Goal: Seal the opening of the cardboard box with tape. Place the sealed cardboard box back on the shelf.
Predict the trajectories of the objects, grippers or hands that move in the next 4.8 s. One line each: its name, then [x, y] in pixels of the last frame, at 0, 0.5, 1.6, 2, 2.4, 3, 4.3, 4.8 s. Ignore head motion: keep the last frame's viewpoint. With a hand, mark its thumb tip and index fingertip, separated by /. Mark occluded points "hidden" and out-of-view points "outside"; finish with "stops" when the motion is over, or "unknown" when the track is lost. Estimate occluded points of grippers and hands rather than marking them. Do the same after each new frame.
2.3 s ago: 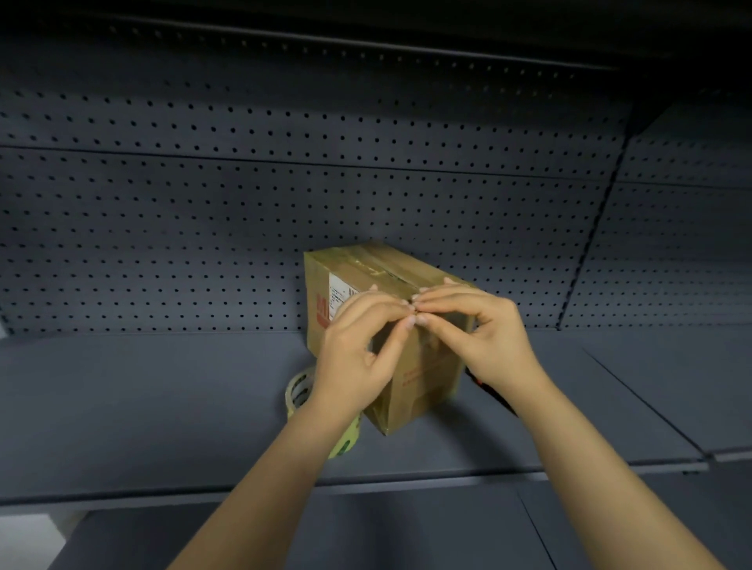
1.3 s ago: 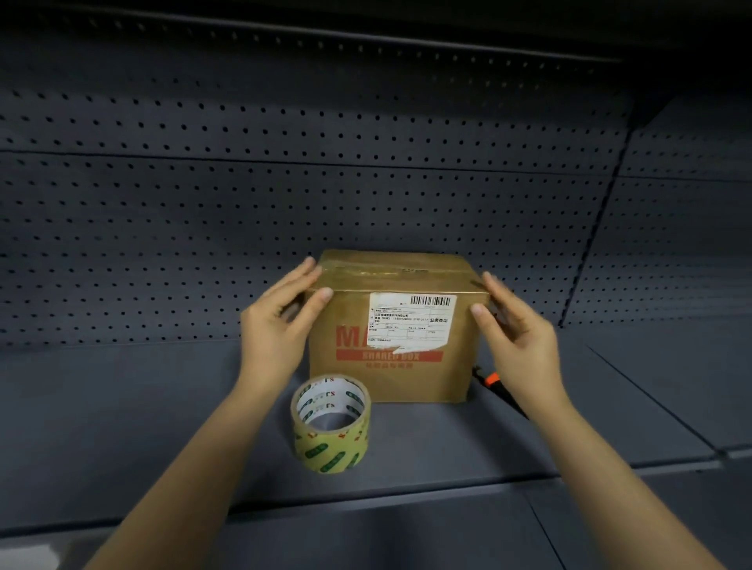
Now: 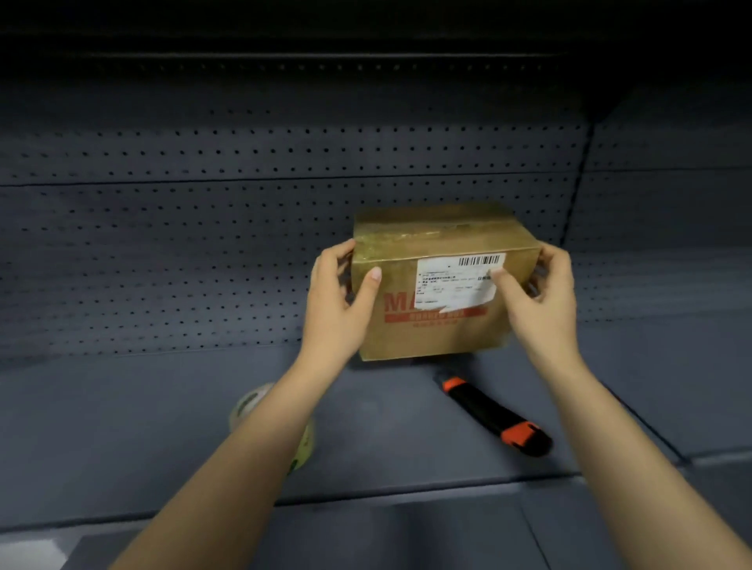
cardboard box with red print: [437, 284] [530, 313] [527, 303] stops
left hand: [375, 267]/[356, 241] [509, 291]/[482, 259] outside unknown
right hand: [495, 268]/[522, 245] [590, 307]/[641, 262] outside unknown

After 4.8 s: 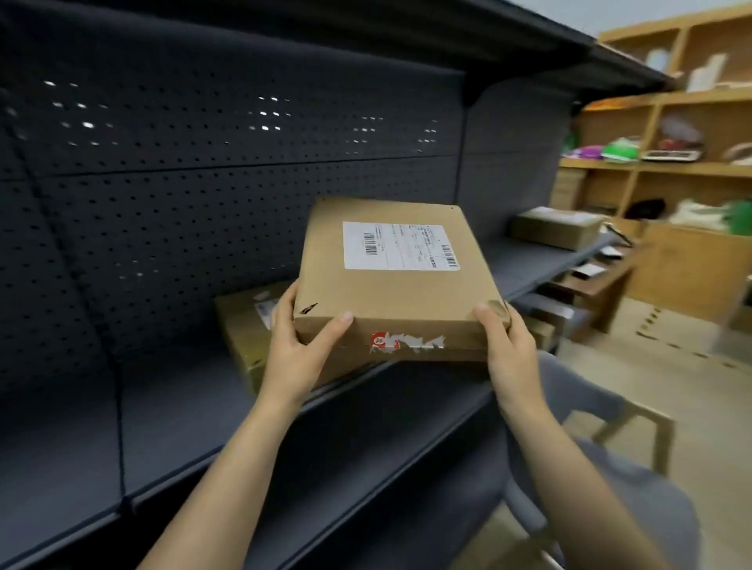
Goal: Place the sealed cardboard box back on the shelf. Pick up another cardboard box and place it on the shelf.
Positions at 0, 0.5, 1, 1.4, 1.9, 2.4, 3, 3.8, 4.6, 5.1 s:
flat cardboard box with torn sticker: [397, 282] outside hidden hidden hidden hidden hidden hidden hidden hidden
left hand: [350, 317]/[308, 279] outside unknown

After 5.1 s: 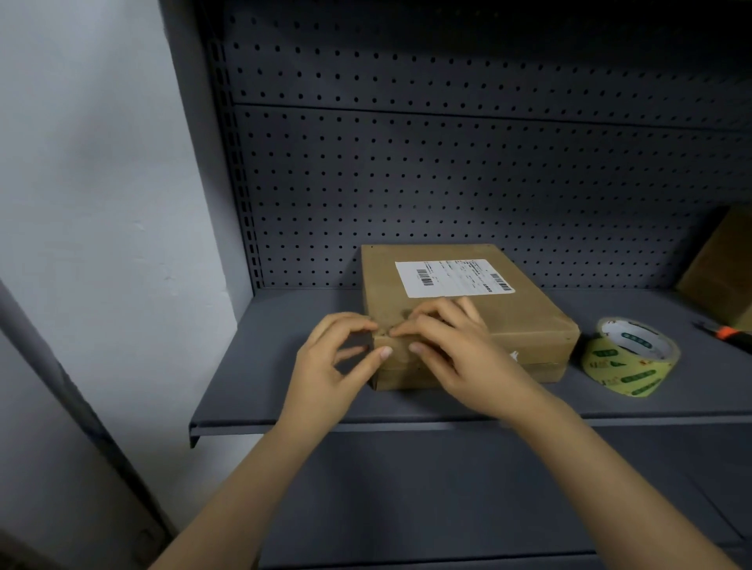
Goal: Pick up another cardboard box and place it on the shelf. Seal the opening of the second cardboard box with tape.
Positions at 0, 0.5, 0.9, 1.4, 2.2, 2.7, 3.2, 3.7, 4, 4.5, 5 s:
flat cardboard box with torn sticker: [461, 311] [464, 314] [470, 315] [479, 316] stops
yellow-green packing tape roll: [630, 356] [630, 356] [630, 356] [630, 356] [646, 349] [718, 353] [719, 368] [635, 442] [524, 464] [441, 436] [448, 396]
left hand: [386, 350]/[379, 329] [392, 347]/[386, 341] [401, 355]/[401, 336] [542, 376]/[531, 370] [688, 367]/[658, 344] outside/[751, 368] outside/[743, 381] [704, 449]/[664, 454] [558, 443]/[554, 461] [450, 398]/[450, 419] [448, 373]/[460, 372]
right hand: [412, 342]/[395, 330] [414, 343]/[398, 326] [425, 347]/[417, 329] [588, 382]/[588, 381] [746, 376]/[728, 353] outside/[745, 316] outside [667, 390]/[670, 396] [557, 386]/[559, 390] [449, 351]/[450, 352] [402, 304]/[404, 308]

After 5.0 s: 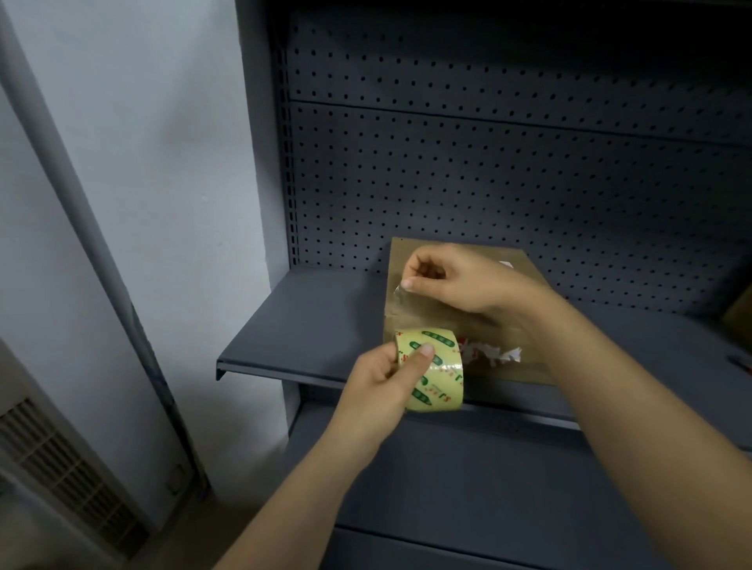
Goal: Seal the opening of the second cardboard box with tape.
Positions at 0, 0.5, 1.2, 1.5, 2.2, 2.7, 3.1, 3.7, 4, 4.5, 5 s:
yellow-green packing tape roll: [430, 370] [404, 367] [406, 357] [404, 358] [404, 359] [405, 379] [441, 417] [467, 421] [473, 432] [479, 444] [456, 443]
left hand: [429, 346]/[442, 350] [407, 331]/[418, 351] [408, 319]/[419, 339] [409, 320]/[417, 338] [408, 319]/[418, 336] [404, 330]/[405, 368] [442, 388]/[457, 398] [456, 385]/[470, 400] [453, 384]/[465, 409] [445, 382]/[443, 433] [439, 391]/[441, 426]
right hand: [401, 284]/[403, 288] [393, 284]/[395, 291] [390, 280]/[393, 286] [391, 284]/[395, 287] [411, 304]/[385, 292] [406, 320]/[386, 303] [425, 345]/[413, 329] [438, 357]/[426, 324] [439, 353]/[424, 325] [436, 345]/[425, 328] [441, 347]/[435, 327]

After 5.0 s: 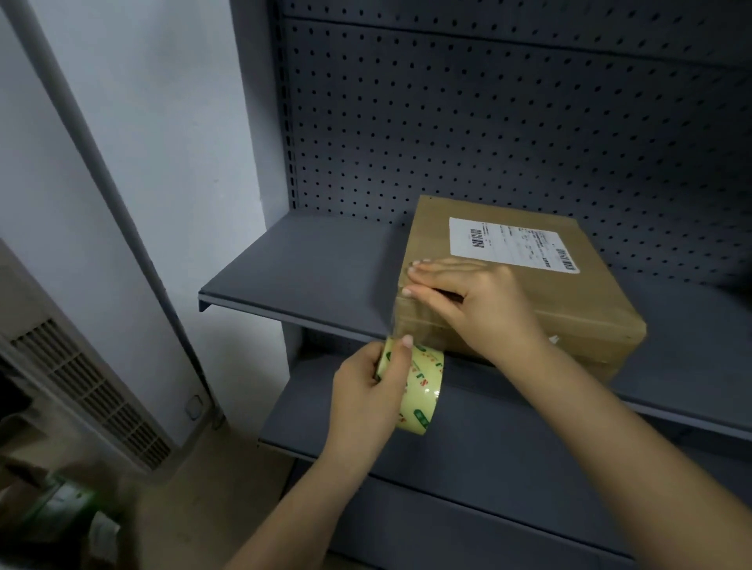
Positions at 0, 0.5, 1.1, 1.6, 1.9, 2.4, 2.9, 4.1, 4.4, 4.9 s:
yellow-green packing tape roll: [411, 385] [414, 383] [452, 392] [569, 412] [616, 425] [623, 427] [616, 428] [639, 437] [638, 437] [632, 436]
black and orange utility knife: [747, 342] [747, 342] [747, 342] [747, 342] [747, 342] outside outside [741, 399] [712, 390] outside
left hand: [406, 335]/[407, 371] [413, 332]/[413, 371] [450, 327]/[457, 362] [570, 351]/[564, 381] [615, 364]/[616, 396] [628, 368]/[629, 400] [627, 372]/[598, 392] [629, 382]/[616, 384] [624, 384]/[616, 383] [616, 385]/[609, 383]
right hand: [412, 290]/[411, 271] [412, 315]/[412, 272] [450, 321]/[452, 280] [558, 336]/[558, 295] [710, 342]/[701, 322] outside outside [728, 403]/[691, 370] [697, 393]/[668, 359] [751, 405]/[712, 370]

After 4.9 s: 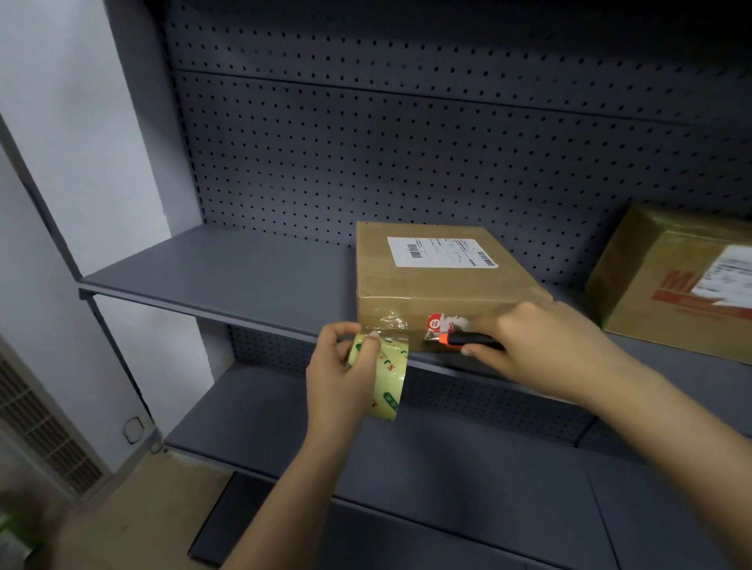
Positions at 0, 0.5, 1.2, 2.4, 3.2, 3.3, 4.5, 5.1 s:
yellow-green packing tape roll: [381, 375] [380, 376] [381, 377] [358, 408] [290, 387] [288, 383] [285, 340] [301, 284]
black and orange utility knife: [472, 340] [552, 361] [565, 364] stops
left hand: [370, 334]/[365, 333] [372, 332]/[367, 332] [375, 331]/[367, 331] [349, 366]/[346, 366] [301, 353]/[290, 336] [291, 351]/[289, 345] [275, 311]/[272, 338] [316, 236]/[303, 262]
right hand: [457, 341]/[454, 323] [537, 379]/[531, 355] [404, 315]/[402, 297] [379, 320]/[355, 309] [309, 340]/[307, 346] [316, 341]/[314, 348] [303, 267]/[300, 271] [369, 236]/[371, 238]

